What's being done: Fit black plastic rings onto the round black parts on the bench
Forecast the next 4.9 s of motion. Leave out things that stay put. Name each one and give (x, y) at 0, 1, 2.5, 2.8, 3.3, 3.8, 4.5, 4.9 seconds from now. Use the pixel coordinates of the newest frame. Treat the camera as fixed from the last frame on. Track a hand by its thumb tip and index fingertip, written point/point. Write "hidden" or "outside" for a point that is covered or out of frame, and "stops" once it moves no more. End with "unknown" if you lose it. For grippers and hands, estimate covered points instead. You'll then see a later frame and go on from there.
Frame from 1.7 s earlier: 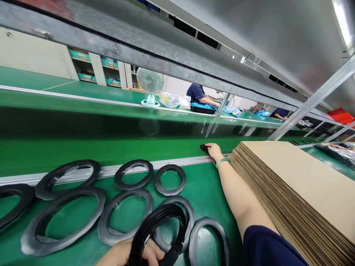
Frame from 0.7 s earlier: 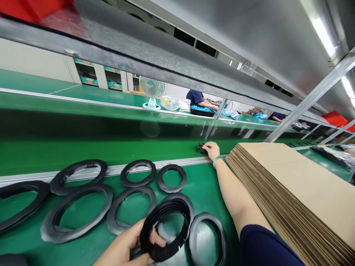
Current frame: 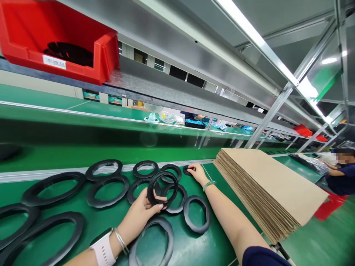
round black plastic disc: (188, 170) (162, 186) (161, 189) (162, 188) (160, 191) (159, 192) (159, 189) (159, 195)
left hand: (165, 203)/(157, 196) (164, 202)/(154, 190) (164, 205)/(152, 194) (166, 204)/(153, 195) (165, 206)/(153, 194) (164, 207)/(152, 194) (163, 202)/(148, 189) (160, 202)/(153, 190)
right hand: (188, 170)/(188, 170) (163, 186)/(164, 189) (162, 191)/(162, 193) (164, 190)/(164, 195) (160, 193)/(162, 193) (158, 196)/(161, 194) (167, 182)/(165, 174) (162, 185)/(164, 181)

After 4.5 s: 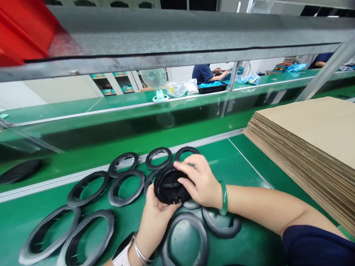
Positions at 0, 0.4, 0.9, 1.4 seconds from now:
black plastic ring: (172, 184) (176, 187) (175, 191) (190, 147)
round black plastic disc: (172, 185) (176, 188) (175, 192) (190, 148)
left hand: (181, 198)/(164, 181) (177, 199)/(170, 182) (172, 191)/(171, 182) (166, 190)/(164, 181)
right hand: (179, 178)/(174, 168) (179, 175)/(179, 171) (174, 191)/(175, 176) (189, 145)/(193, 138)

